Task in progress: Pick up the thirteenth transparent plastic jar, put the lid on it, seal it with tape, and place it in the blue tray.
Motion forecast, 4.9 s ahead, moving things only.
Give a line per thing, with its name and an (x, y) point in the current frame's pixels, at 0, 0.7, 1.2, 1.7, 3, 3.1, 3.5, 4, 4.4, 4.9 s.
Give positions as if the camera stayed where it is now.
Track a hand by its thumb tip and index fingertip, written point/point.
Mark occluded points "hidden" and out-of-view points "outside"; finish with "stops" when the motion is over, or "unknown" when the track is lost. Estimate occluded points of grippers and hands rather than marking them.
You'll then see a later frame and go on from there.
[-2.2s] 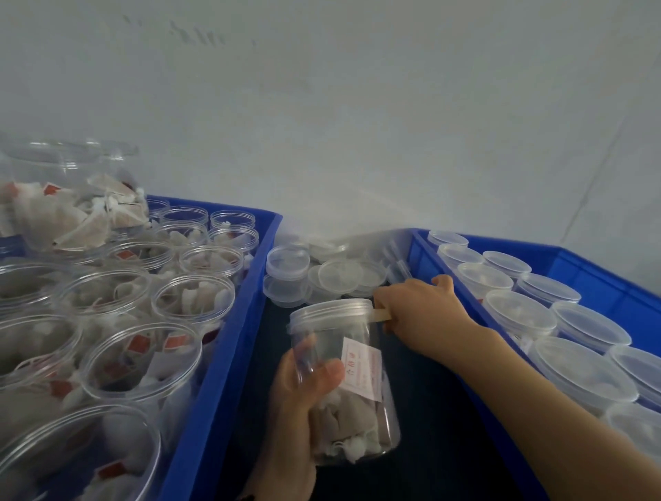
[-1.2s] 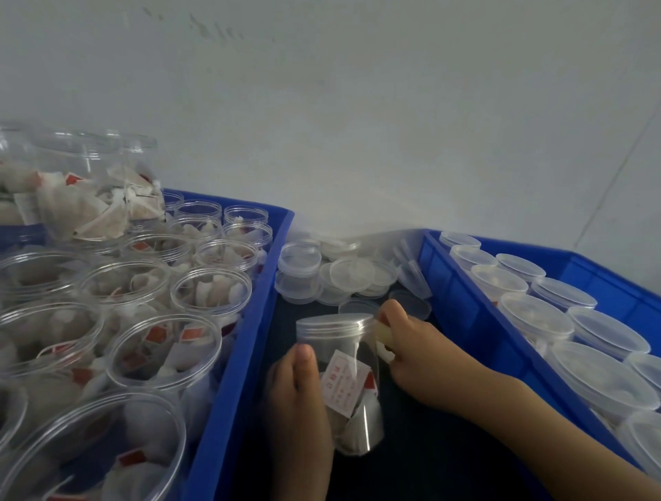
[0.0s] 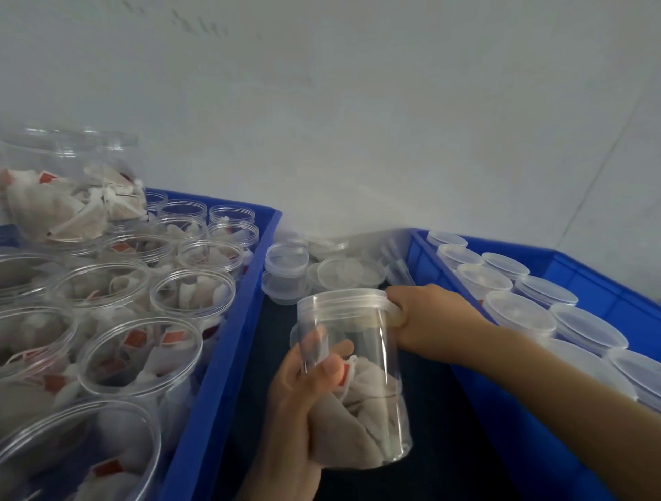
clear plastic jar of tea bags: (353, 379) (352, 408) (348, 402) (340, 396) (345, 399) (349, 401) (353, 396) (358, 392) (355, 391) (367, 397)
roll of clear tape: (396, 314) (403, 352) (409, 382) (409, 350) hidden hidden (470, 344) (461, 364) (450, 365) (428, 363)
left hand: (359, 381)/(342, 327) (341, 349)/(332, 324) (385, 380)/(339, 303) (387, 372)/(319, 325) (384, 386)/(327, 343) (391, 388)/(332, 350) (401, 392)/(334, 343) (402, 399)/(348, 347) (401, 398)/(346, 346) (426, 413)/(364, 350)
right hand: (370, 319)/(385, 322) (381, 351)/(379, 324) (399, 419)/(375, 342) (393, 383)/(374, 302) (361, 324)/(344, 320) (359, 324)/(346, 327) (366, 315)/(365, 331) (368, 330)/(373, 342) (371, 317)/(373, 334) (359, 288)/(353, 290)

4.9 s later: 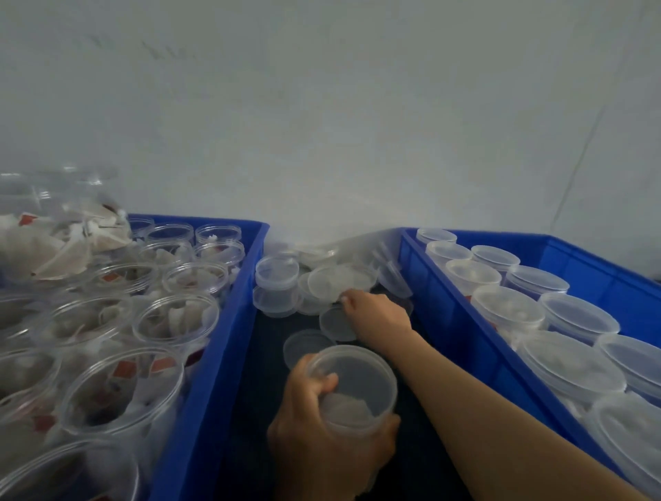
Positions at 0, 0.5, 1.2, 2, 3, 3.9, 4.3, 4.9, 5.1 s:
clear plastic jar of tea bags: (349, 411) (346, 415) (334, 423) (338, 422) (363, 425) (652, 360) outside outside outside
roll of clear tape: (422, 366) (403, 365) (400, 376) stops
left hand: (407, 422)/(344, 363) (399, 421)/(332, 367) (367, 414)/(308, 366) (365, 416)/(306, 366) (417, 454)/(351, 383) unknown
right hand: (345, 297)/(341, 299) (354, 375)/(360, 356) (375, 352)/(362, 353) (370, 367)/(369, 356) unknown

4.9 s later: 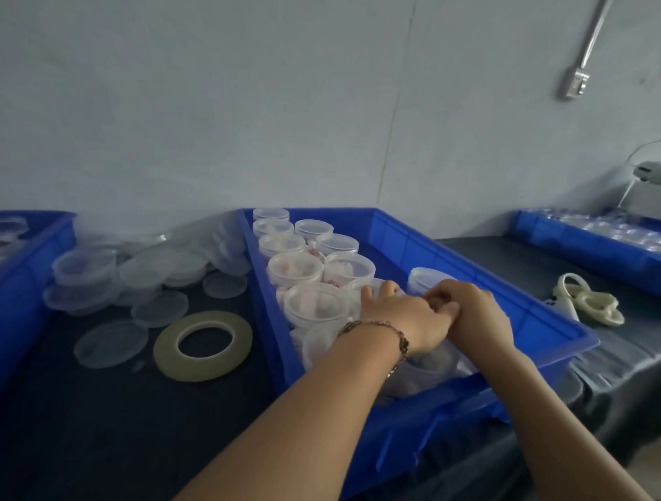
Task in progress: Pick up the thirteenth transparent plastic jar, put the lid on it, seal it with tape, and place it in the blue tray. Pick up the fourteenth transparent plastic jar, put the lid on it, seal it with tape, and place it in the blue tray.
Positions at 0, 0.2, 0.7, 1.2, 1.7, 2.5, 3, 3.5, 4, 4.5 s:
clear plastic jar of tea bags: (398, 315) (391, 316) (384, 311) hidden hidden hidden hidden hidden hidden hidden
left hand: (454, 298)/(432, 309) (437, 302)/(416, 316) (393, 298)/(382, 298) outside unknown
right hand: (438, 304)/(423, 301) (450, 287)/(438, 282) (436, 302)/(431, 296) (37, 341)/(40, 304) unknown

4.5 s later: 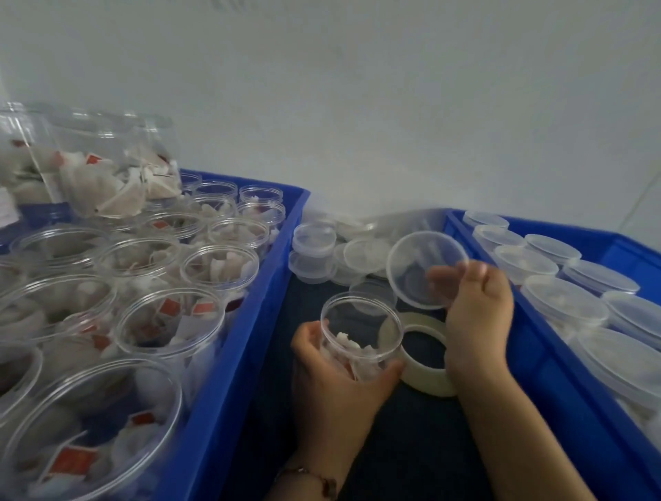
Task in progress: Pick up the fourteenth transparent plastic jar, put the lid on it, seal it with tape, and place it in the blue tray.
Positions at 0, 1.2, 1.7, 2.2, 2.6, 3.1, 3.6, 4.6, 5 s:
clear plastic jar of tea bags: hidden hidden hidden (364, 365) (362, 369) (357, 365) (357, 370) (356, 365) (347, 350)
translucent round plastic lid: hidden (347, 317) (352, 312) (379, 279) (361, 327) (356, 326) (360, 335) (364, 326) (348, 315)

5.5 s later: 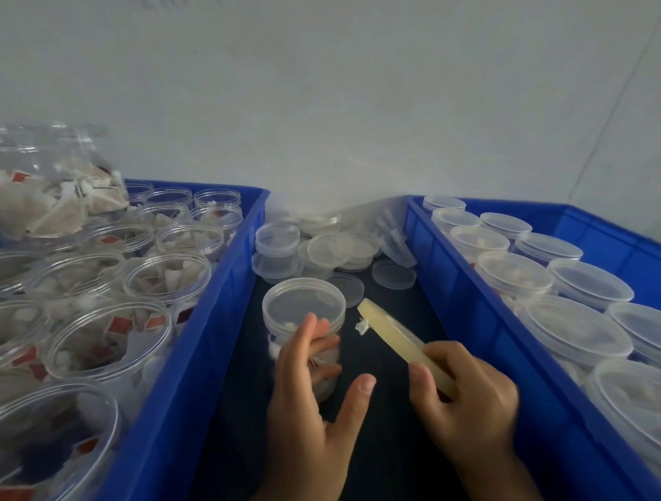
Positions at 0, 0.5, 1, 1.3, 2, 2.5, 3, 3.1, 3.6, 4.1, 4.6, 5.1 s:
roll of clear tape: (410, 349) (396, 361) (398, 359) (393, 357) (394, 358) (394, 356) (392, 357) (392, 355) (401, 351) (432, 352) (417, 322) (403, 318)
left hand: (377, 368)/(318, 300) (355, 343)/(344, 321) (326, 335)/(326, 340) (331, 346)/(325, 348) (331, 356)/(317, 329) (319, 355)/(313, 338) (313, 382)/(302, 362) (308, 370)/(291, 350) (425, 401)/(397, 347) (373, 379)/(380, 364) (318, 371)/(317, 363) (289, 346)/(284, 377)
right hand: (415, 353)/(408, 357) (397, 369)/(395, 367) (402, 363)/(400, 364) (391, 362)/(400, 366) (385, 354)/(396, 366) (391, 357)/(395, 365) (382, 360)/(391, 362) (375, 360)/(390, 364) (381, 359)/(398, 360) (393, 383)/(406, 360) (376, 355)/(400, 336) (373, 343)/(399, 334)

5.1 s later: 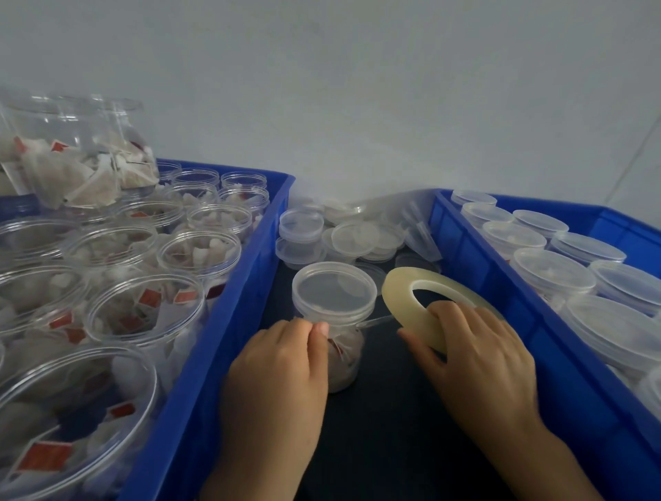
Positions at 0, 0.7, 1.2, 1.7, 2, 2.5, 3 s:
roll of clear tape: (442, 308) (428, 309) (417, 306) (423, 312) (422, 314) (411, 309) (370, 301)
clear plastic jar of tea bags: (334, 327) (334, 327) (331, 325) (341, 366) (344, 366) (353, 390) (366, 392)
translucent round plastic lid: (334, 290) (334, 290) (334, 288) (339, 298) (343, 300) (350, 309) (364, 314)
left hand: (322, 329)/(316, 359) (328, 323)/(306, 345) (354, 319)/(280, 262) (339, 315)/(314, 274) (332, 300)/(323, 271) (317, 295)/(337, 295) (318, 278)/(386, 329)
right hand: (405, 332)/(431, 326) (399, 330)/(422, 324) (396, 326)/(417, 320) (417, 326)/(418, 314) (413, 326)/(417, 318) (408, 309)/(412, 310) (371, 323)/(387, 316)

